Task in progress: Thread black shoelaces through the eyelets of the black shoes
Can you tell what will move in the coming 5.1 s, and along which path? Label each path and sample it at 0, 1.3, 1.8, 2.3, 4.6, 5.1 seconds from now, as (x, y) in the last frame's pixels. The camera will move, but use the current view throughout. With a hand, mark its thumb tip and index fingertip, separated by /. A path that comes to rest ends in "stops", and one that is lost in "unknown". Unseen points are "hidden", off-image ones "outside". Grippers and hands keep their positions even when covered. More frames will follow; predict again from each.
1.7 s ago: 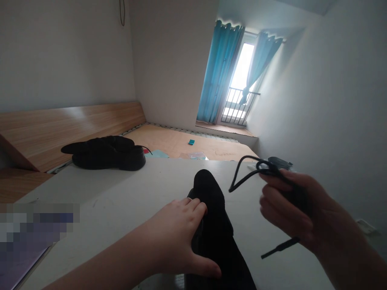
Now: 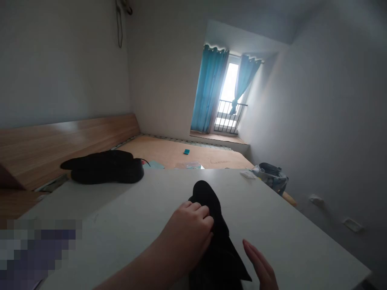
black leather shoe: (210, 254) (142, 207) (93, 196) (89, 193) stops
black leather shoe: (108, 172) (108, 172) (108, 172) (108, 172) (184, 248) (172, 255)
black insole: (219, 228) (143, 182) (92, 175) (89, 174) (80, 170) (80, 170)
black insole: (96, 160) (96, 160) (96, 160) (96, 160) (193, 192) (178, 184)
black shoelace: (146, 162) (146, 162) (146, 162) (146, 162) (195, 191) (205, 197)
left hand: (209, 232)/(209, 235) (235, 270)/(232, 257) (229, 260)/(226, 262) (226, 264)/(222, 259) (180, 231)/(182, 208) (178, 202)/(187, 200)

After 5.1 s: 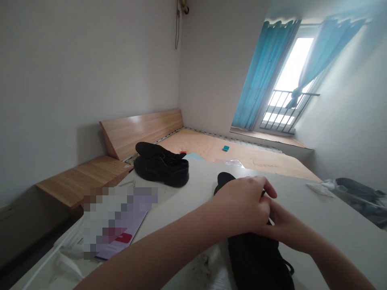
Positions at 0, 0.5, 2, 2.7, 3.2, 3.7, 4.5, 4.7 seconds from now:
black leather shoe: (257, 251) (264, 246) (267, 253) (281, 261) (281, 261) (274, 250) (275, 249) (268, 251)
black insole: (227, 180) (256, 215) (246, 195) (281, 215) (296, 256) (259, 207) (262, 200) (262, 206)
black shoelace: (271, 202) (292, 215) (271, 213) hidden hidden (289, 214) stops
left hand: (266, 200)/(272, 200) (259, 210)/(257, 194) (262, 213)/(254, 212) (332, 249)/(319, 238) (295, 214)/(286, 212) (272, 194)/(256, 209) (277, 198)/(261, 208) (266, 223)/(256, 216)
right hand: (249, 219)/(242, 194) (292, 182)/(291, 195) (272, 212)/(268, 207) (292, 197)/(277, 210) (279, 206)/(274, 210) (276, 196)/(268, 190) (269, 201)/(271, 204) (271, 204)/(269, 204)

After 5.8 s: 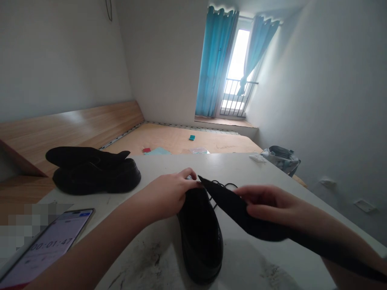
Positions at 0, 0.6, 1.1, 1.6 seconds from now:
black leather shoe: (200, 228) (190, 240) (189, 238) (190, 244)
black insole: (251, 219) (227, 260) (216, 263) hidden
left hand: (182, 192)/(204, 190) (178, 193)/(204, 184) (178, 195)/(203, 183) (174, 197)/(203, 184)
right hand: (245, 209)/(228, 195) (200, 219)/(204, 229) (200, 213)/(189, 211) (220, 204)/(219, 203)

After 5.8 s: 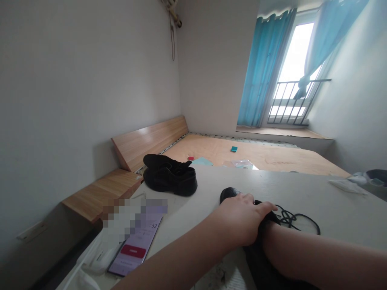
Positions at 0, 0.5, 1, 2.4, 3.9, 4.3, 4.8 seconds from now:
black leather shoe: (257, 248) (254, 249) (274, 255) (285, 264) (274, 255) (274, 255) (278, 260)
black shoelace: (293, 220) (293, 220) (293, 220) (290, 213) (261, 159) (280, 198) (272, 202)
left hand: (254, 228)/(278, 209) (252, 229)/(277, 208) (258, 225)/(274, 202) (282, 251)/(276, 252) (203, 142)/(205, 130) (248, 174)/(257, 177) (268, 218)/(274, 222)

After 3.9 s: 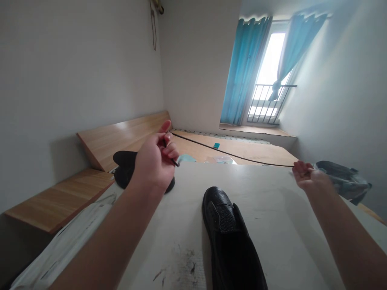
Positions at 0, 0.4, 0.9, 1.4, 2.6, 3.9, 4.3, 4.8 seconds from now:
black leather shoe: (230, 242) (230, 242) (236, 246) (236, 247) (229, 241) stops
black shoelace: (230, 154) (244, 189) (238, 193) (248, 199) (232, 199) (229, 197) (232, 199) (240, 199)
left hand: (169, 137)/(171, 124) (214, 168)/(224, 170) (233, 208)/(239, 211) (237, 212)/(238, 211) (225, 165)/(234, 155) (219, 185)/(217, 193) (225, 184)/(224, 186) (230, 181)/(227, 186)
right hand: (303, 154)/(298, 153) (274, 155)/(272, 158) (249, 209)/(248, 217) (246, 212)/(250, 224) (251, 165)/(250, 180) (226, 181)/(226, 190) (228, 183)/(240, 192) (229, 182)/(238, 193)

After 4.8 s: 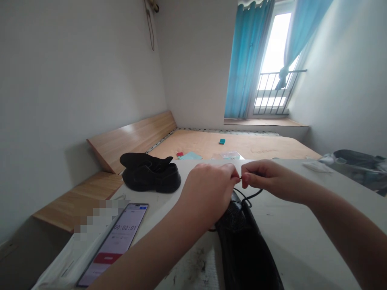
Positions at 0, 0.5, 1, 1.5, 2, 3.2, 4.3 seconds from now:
black leather shoe: (244, 244) (249, 244) (248, 244) (248, 244) (248, 245) (254, 248) (254, 248)
black shoelace: (248, 197) (205, 228) (203, 229) (200, 238) (203, 234) (252, 186) (261, 200)
left hand: (237, 178)/(234, 182) (211, 202)/(215, 210) (210, 201)/(211, 208) (215, 202)/(215, 208) (223, 199)/(224, 197) (253, 162)/(257, 155) (229, 188)/(238, 167)
right hand: (236, 178)/(247, 189) (246, 200)/(239, 203) (238, 204)/(229, 205) (234, 208)/(226, 209) (231, 194)/(229, 197) (252, 163)/(241, 166) (265, 182)/(280, 198)

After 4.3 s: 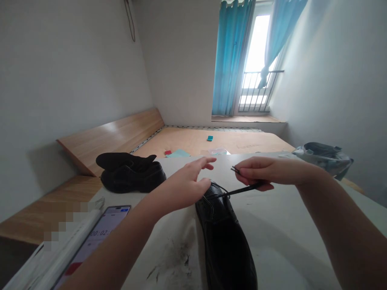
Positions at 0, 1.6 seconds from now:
black shoelace: (236, 191) (252, 194)
left hand: (207, 182)/(217, 161) (236, 223)/(220, 201)
right hand: (238, 173)/(252, 187) (276, 141)/(288, 181)

